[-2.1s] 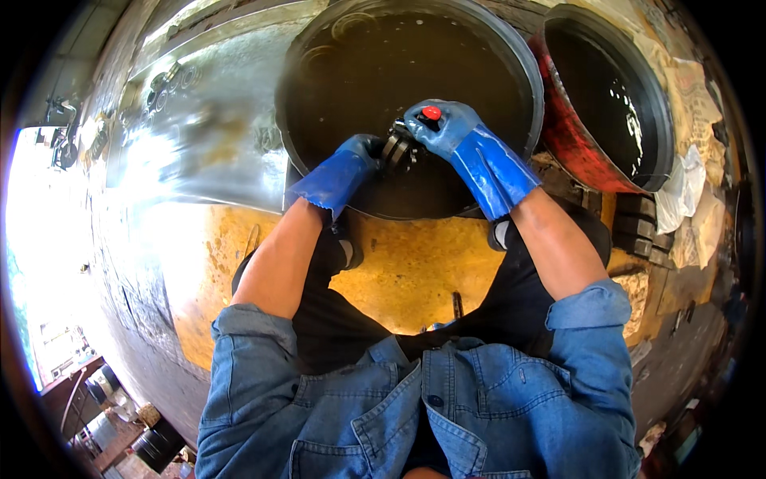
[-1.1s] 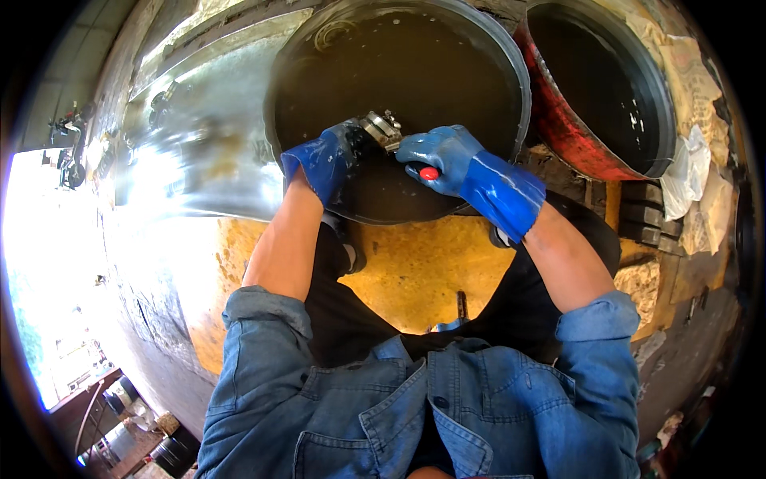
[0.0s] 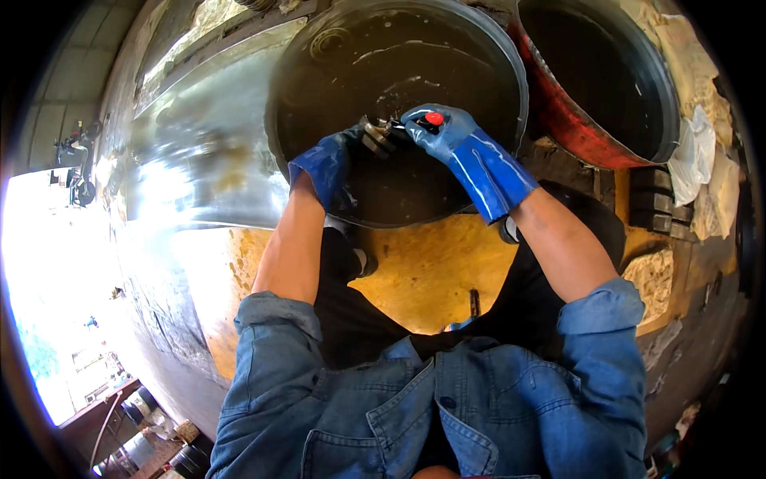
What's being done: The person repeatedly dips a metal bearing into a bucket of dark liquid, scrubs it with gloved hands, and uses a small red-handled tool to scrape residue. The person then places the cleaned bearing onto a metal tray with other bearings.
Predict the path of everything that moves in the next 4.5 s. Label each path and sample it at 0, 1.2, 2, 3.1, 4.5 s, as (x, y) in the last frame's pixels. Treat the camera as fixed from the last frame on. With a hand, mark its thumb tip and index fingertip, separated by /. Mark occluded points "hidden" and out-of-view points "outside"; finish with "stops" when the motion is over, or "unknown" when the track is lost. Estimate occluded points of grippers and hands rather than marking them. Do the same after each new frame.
small brush with red-tipped black handle: (407, 123) (395, 124) (395, 128) (400, 124) (401, 107)
left hand: (354, 134)/(353, 130) (327, 148)/(329, 140) (333, 149)/(338, 145) (364, 144)/(364, 146) (363, 151)/(359, 144)
right hand: (408, 129)/(405, 117) (399, 132)/(395, 121) (396, 134)/(392, 126) (399, 131)/(396, 124) (394, 112)/(397, 107)

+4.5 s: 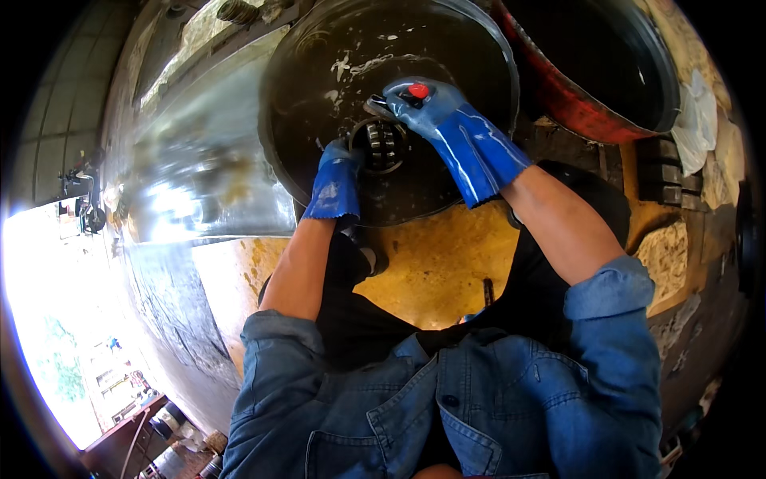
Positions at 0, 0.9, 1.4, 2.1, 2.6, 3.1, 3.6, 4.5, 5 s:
steel roller bearing: (378, 145) (360, 134) (383, 143) (381, 144) (380, 147) (378, 148) (380, 145) stops
small brush with red-tipped black handle: (394, 102) (384, 128) (401, 111) (407, 108) (404, 116) (398, 105) (393, 122) stops
left hand: (363, 149)/(359, 143) (351, 152)/(361, 154) (369, 159)/(375, 158) (366, 148)/(368, 142) (369, 151)/(376, 134) (360, 148)/(362, 144) (359, 153)/(374, 157) (361, 152)/(377, 151) (365, 147)/(382, 150)
right hand: (387, 108)/(390, 102) (393, 138)/(384, 129) (395, 108)/(397, 110) (399, 113)/(398, 107) (397, 117)/(392, 110) (401, 109)/(399, 102) (400, 127)/(392, 117) stops

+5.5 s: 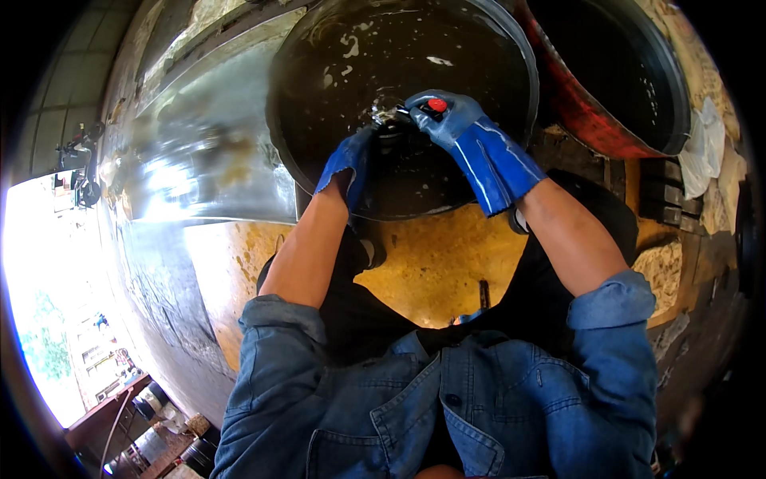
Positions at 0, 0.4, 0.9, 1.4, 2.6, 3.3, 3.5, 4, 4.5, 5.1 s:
steel roller bearing: (390, 132) (388, 135) hidden hidden (422, 127) (415, 129) hidden hidden hidden hidden
small brush with red-tipped black handle: (408, 111) (403, 116) (422, 105) (435, 112) (465, 95) (443, 110) (458, 103) (456, 104) (467, 93) (469, 93)
left hand: (374, 133)/(389, 135) (381, 140)/(394, 138) (380, 149)/(390, 137) (374, 165)/(379, 155) (398, 137)/(405, 132) (411, 136)/(411, 130) (406, 134)/(410, 129) (421, 130)/(416, 125) (404, 137)/(410, 133) (419, 127)/(422, 124)
right hand: (415, 116)/(411, 105) (403, 121)/(402, 111) (413, 106)/(411, 102) (404, 122)/(399, 112) (457, 92)/(458, 89) (448, 106)/(444, 97) (459, 97)/(457, 92) (447, 110)/(443, 100) (457, 94)/(455, 87) (465, 93)/(463, 86)

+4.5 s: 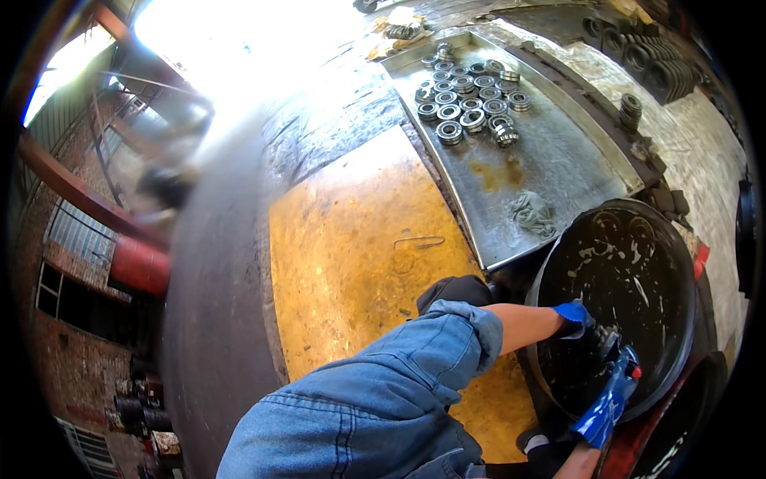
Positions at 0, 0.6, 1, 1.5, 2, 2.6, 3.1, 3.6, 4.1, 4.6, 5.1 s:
steel roller bearing: hidden hidden hidden hidden (606, 335) (604, 342) (607, 341) (599, 337) (606, 340) (602, 339) (586, 328)
left hand: (574, 325)/(577, 327) (587, 335)/(588, 335) (587, 334)/(591, 333) (577, 348)/(584, 339) (588, 333)/(594, 330) (589, 341)/(590, 339) (594, 341)/(605, 338) (593, 320)/(606, 303) (587, 345)/(594, 331) (595, 334)/(599, 330) (588, 310)/(587, 320)
right hand: (619, 351)/(622, 346) (622, 358)/(625, 352) (626, 360)/(630, 355) (625, 361)/(626, 357) (632, 358)/(636, 351) (625, 357)/(625, 354) (620, 356)/(621, 353) (620, 356)/(621, 353) (620, 358)/(622, 353) (619, 357)/(621, 353) (618, 346)/(617, 340)

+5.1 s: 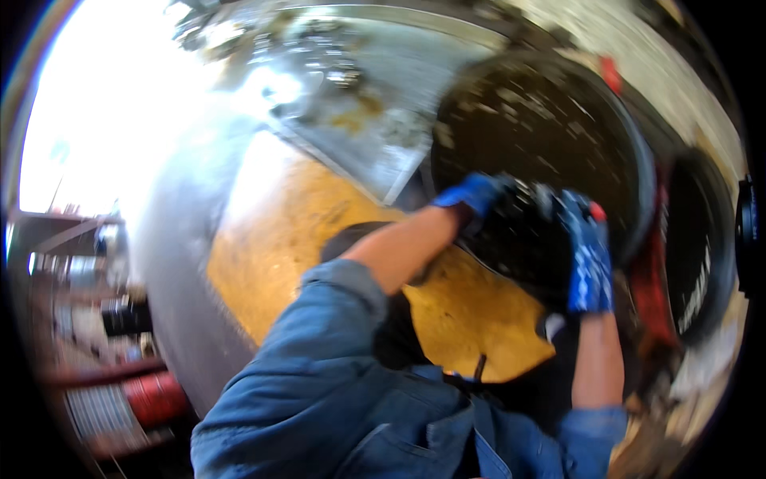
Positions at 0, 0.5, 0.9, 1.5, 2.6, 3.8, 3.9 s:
small brush with red-tipped black handle: (569, 205) (557, 200) (560, 197) (554, 209) (560, 209) (557, 230) (557, 231)
left hand: (511, 183)/(518, 193) (510, 184)/(508, 199) (512, 185)/(509, 202) (509, 189)/(501, 198) (506, 212)/(501, 193) (502, 197)/(492, 190) (495, 196)/(487, 189)
right hand: (565, 202)/(561, 196) (560, 194)/(558, 196) (563, 192)/(561, 196) (553, 202)/(550, 207) (559, 208)/(560, 203) (551, 229)/(553, 226) (547, 227)/(549, 223)

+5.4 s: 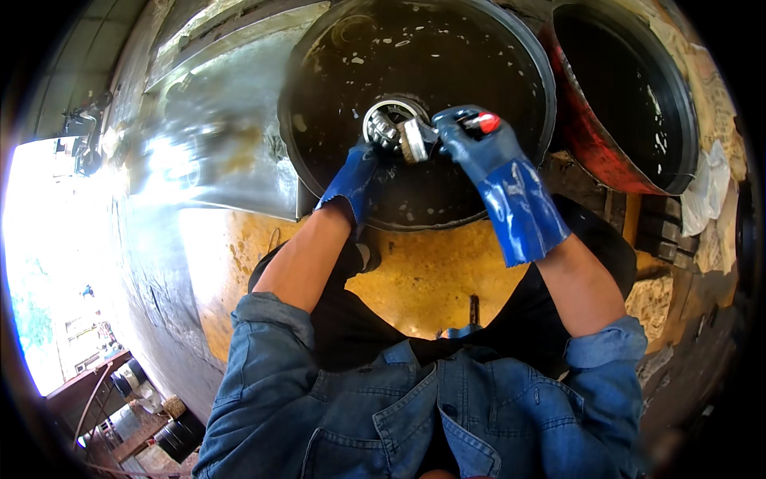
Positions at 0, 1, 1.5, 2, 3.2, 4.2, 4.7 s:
steel roller bearing: (393, 126) (399, 144) (403, 142) (400, 136) (405, 141) (410, 138) (403, 131)
small brush with red-tipped black handle: (445, 131) (465, 110) (471, 106) (472, 121) (433, 138) (434, 140) (429, 159)
left hand: (394, 166)/(397, 151) (401, 169)/(413, 164) (393, 159)/(407, 158) (390, 128)/(394, 117) (373, 121)/(393, 125) (385, 112)/(403, 121) (383, 111)/(401, 110)
right hand: (442, 124)/(442, 122) (478, 98)/(469, 97) (467, 99)/(464, 103) (455, 124)/(459, 124) (431, 150)/(426, 137) (435, 149)/(426, 138) (439, 170)/(426, 160)

